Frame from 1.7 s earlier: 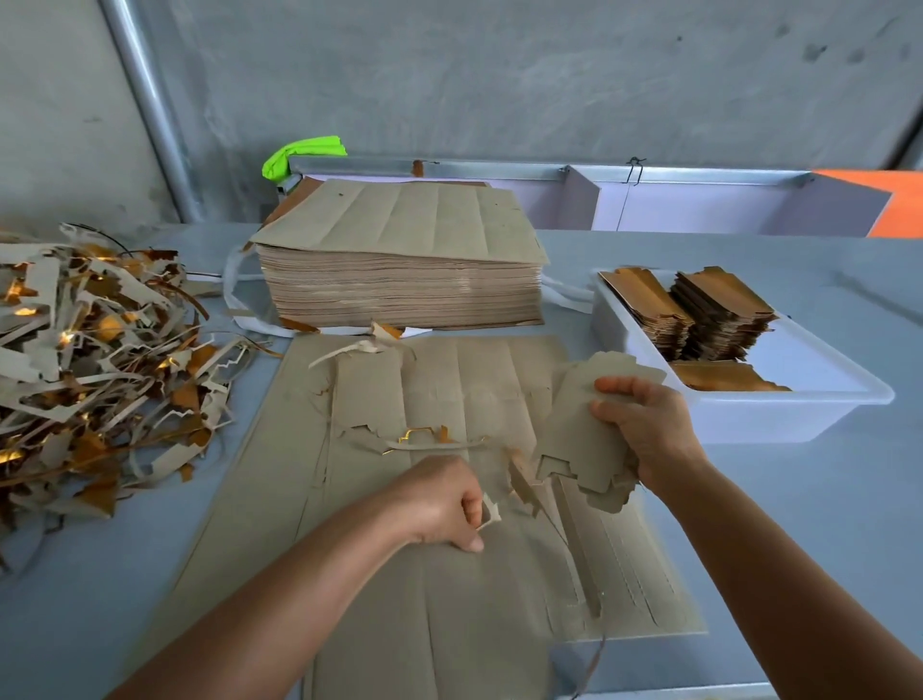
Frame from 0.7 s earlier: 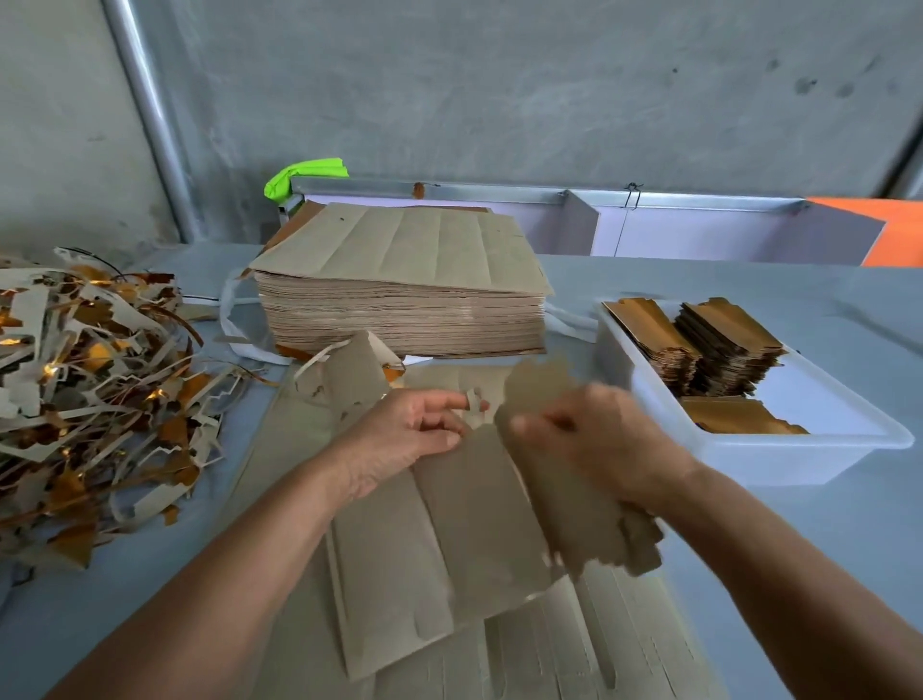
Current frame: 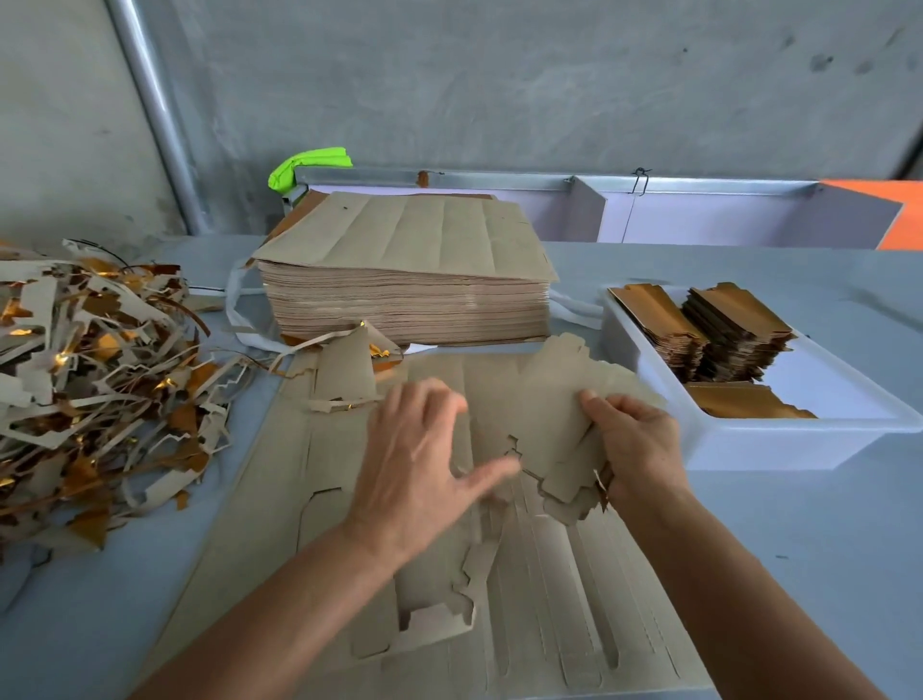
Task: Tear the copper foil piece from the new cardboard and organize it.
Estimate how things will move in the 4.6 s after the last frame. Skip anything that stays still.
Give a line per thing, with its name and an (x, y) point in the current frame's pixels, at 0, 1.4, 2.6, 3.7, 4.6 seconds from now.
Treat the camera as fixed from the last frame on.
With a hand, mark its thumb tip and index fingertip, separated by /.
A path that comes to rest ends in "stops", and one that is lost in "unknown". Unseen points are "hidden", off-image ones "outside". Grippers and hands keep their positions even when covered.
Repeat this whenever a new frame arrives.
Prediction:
bunch of die-cut copper foil cardboard pieces: (562, 421) (500, 513) (562, 453) (504, 471) (515, 461)
die-cut cardboard sheet with copper foil backing: (404, 498) (365, 513) (399, 392) (443, 408) (438, 471)
left hand: (529, 469)/(465, 413) (373, 471)/(321, 460) (346, 421)/(339, 426) (435, 413)/(440, 403) (426, 435)/(435, 470)
right hand: (580, 392)/(586, 414) (510, 483)/(489, 468) (581, 429)/(603, 453) (511, 441)/(504, 408) (512, 451)/(509, 420)

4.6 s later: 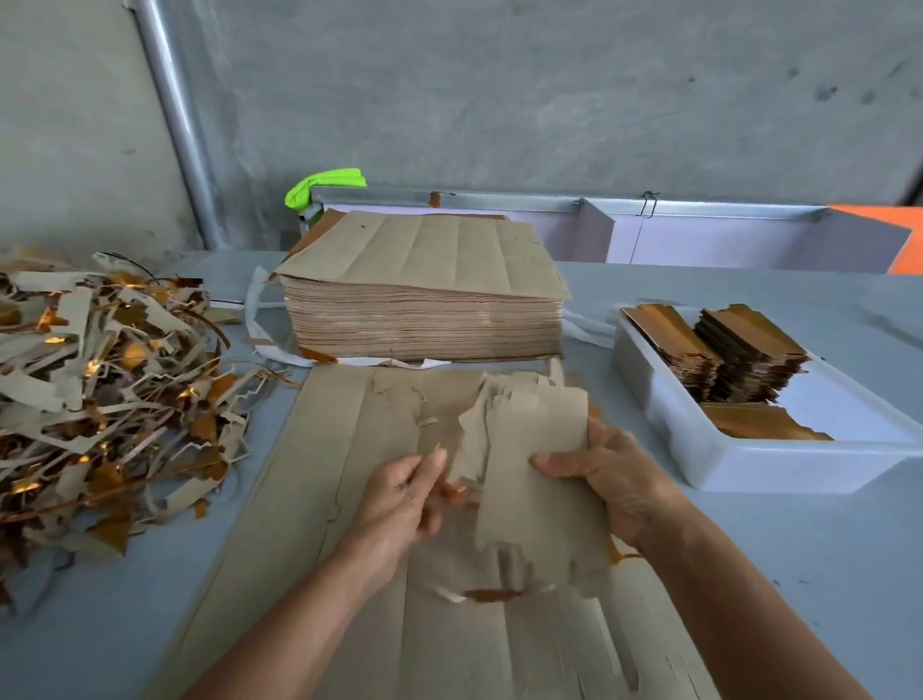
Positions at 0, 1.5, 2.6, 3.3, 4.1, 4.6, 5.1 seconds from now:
bunch of die-cut copper foil cardboard pieces: (534, 476) (565, 440) (624, 384) (578, 389) (592, 373) (503, 426) (523, 424)
die-cut cardboard sheet with copper foil backing: (461, 483) (447, 455) (424, 468) (361, 451) (356, 443) (349, 439) (349, 439)
left hand: (445, 449)/(453, 484) (448, 404)/(455, 389) (317, 367)/(323, 368) (290, 429)/(336, 363) (421, 451)/(424, 452) (480, 355)/(470, 371) (523, 429)/(506, 420)
right hand: (531, 466)/(527, 435) (570, 434)/(551, 389) (627, 385)/(640, 358) (579, 387)/(592, 369) (603, 362)/(590, 356) (510, 404)/(503, 374) (523, 412)/(518, 378)

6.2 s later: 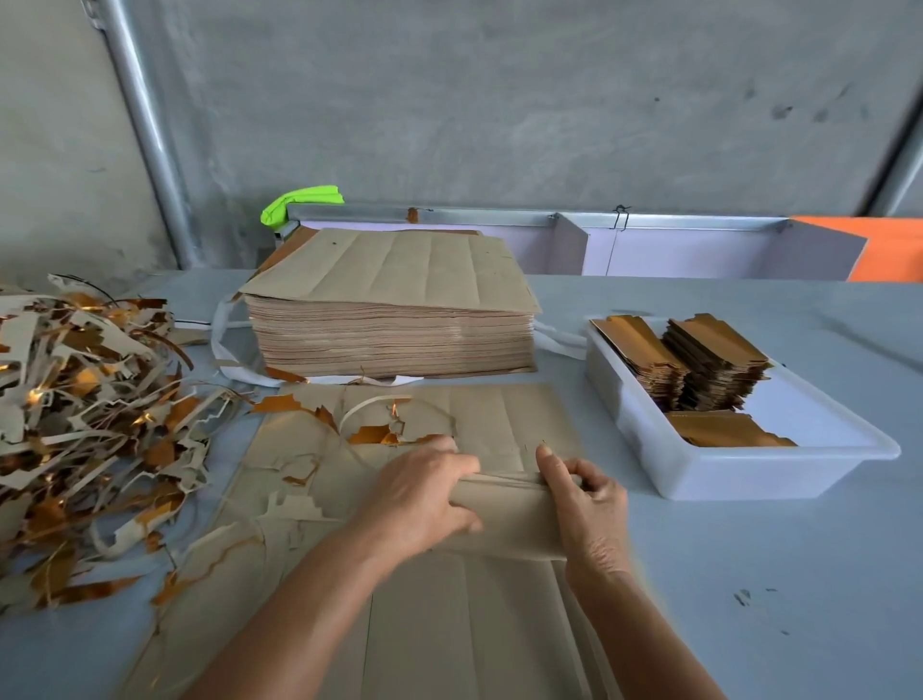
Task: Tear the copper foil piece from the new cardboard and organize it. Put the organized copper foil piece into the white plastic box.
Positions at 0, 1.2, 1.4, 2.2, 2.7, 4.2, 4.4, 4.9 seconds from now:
bunch of die-cut copper foil cardboard pieces: (505, 512) (480, 520) (490, 502) (479, 505) (499, 477) (597, 401) (677, 386) (713, 359)
left hand: (491, 515)/(464, 488) (469, 543)/(460, 490) (471, 517)/(477, 504) (441, 501)/(433, 462) (492, 537)/(500, 448) (582, 384)/(600, 372) (647, 393)/(643, 386) (673, 364)/(681, 354)
right hand: (538, 446)/(540, 488) (529, 444)/(518, 478) (537, 468)/(536, 458) (513, 509)/(509, 491) (506, 482)/(507, 466) (615, 385)/(619, 370) (690, 379)/(696, 369) (761, 361)/(741, 385)

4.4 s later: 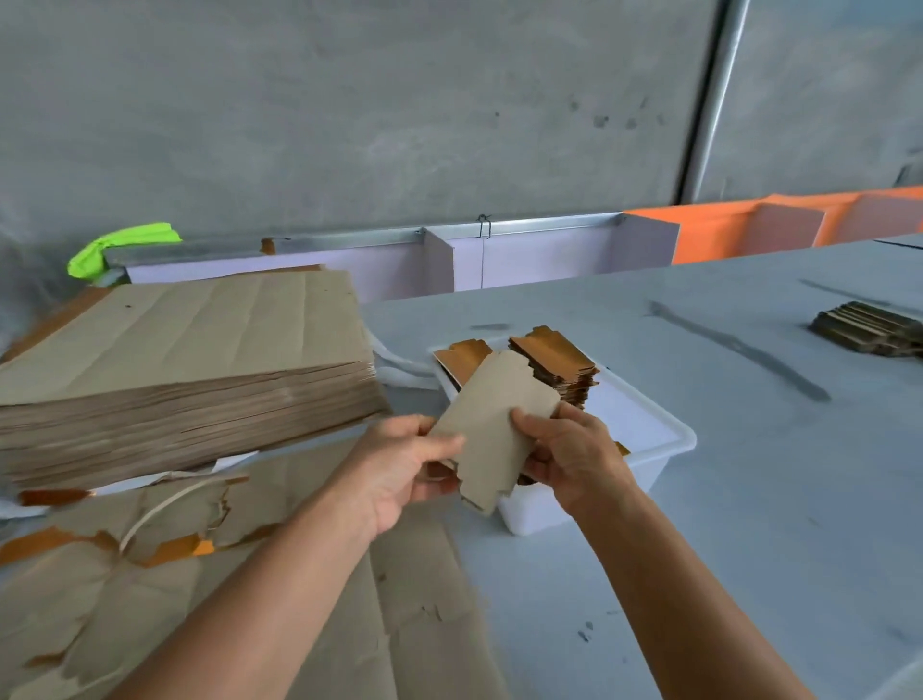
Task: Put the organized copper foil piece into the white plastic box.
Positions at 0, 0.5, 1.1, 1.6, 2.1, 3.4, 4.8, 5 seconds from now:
bunch of die-cut copper foil cardboard pieces: (493, 429) (524, 392) (557, 396) (560, 432) (557, 410) (558, 387) (545, 346) (542, 344)
left hand: (464, 444)/(458, 438) (490, 403)/(495, 391) (488, 378)/(481, 385) (505, 436)/(500, 400) (512, 420)/(513, 395) (538, 395)/(546, 395) (560, 369)/(540, 354) (542, 368)/(524, 343)
right hand: (505, 418)/(512, 405) (571, 382)/(562, 406) (608, 405)/(611, 385) (611, 427)/(605, 409) (607, 403)/(604, 382) (581, 411)/(564, 397) (580, 359)/(569, 352) (571, 351)/(560, 345)

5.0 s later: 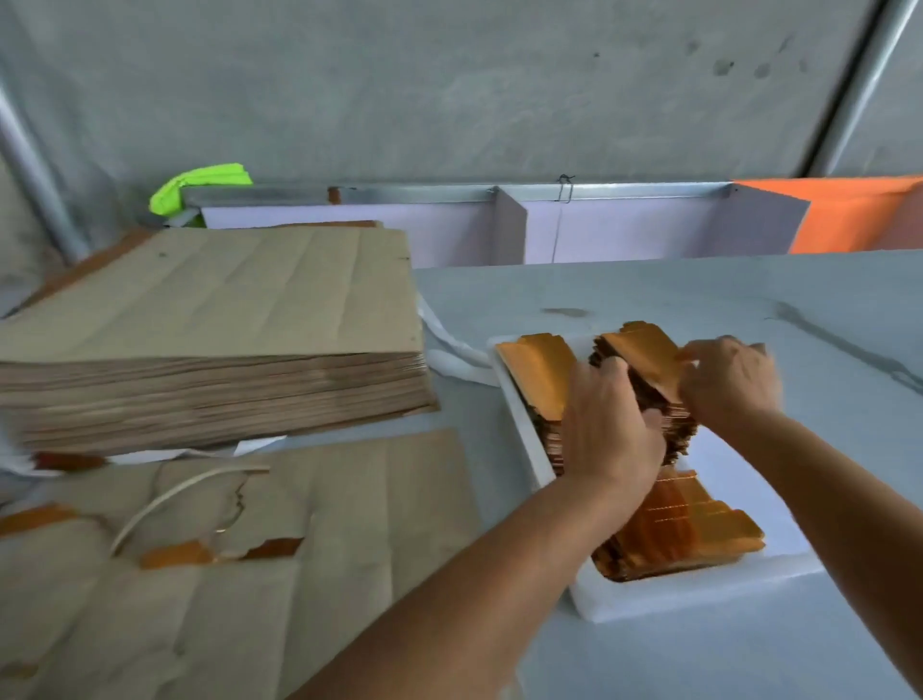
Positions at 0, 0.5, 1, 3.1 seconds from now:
bunch of die-cut copper foil cardboard pieces: (652, 358) (622, 371) stops
die-cut cardboard sheet with copper foil backing: (159, 548) (159, 548) (106, 594) outside
left hand: (655, 398)/(632, 358) outside/(314, 694) outside (16, 619)/(52, 544)
right hand: (691, 371)/(674, 359) (291, 582)/(310, 530) outside/(48, 581) outside

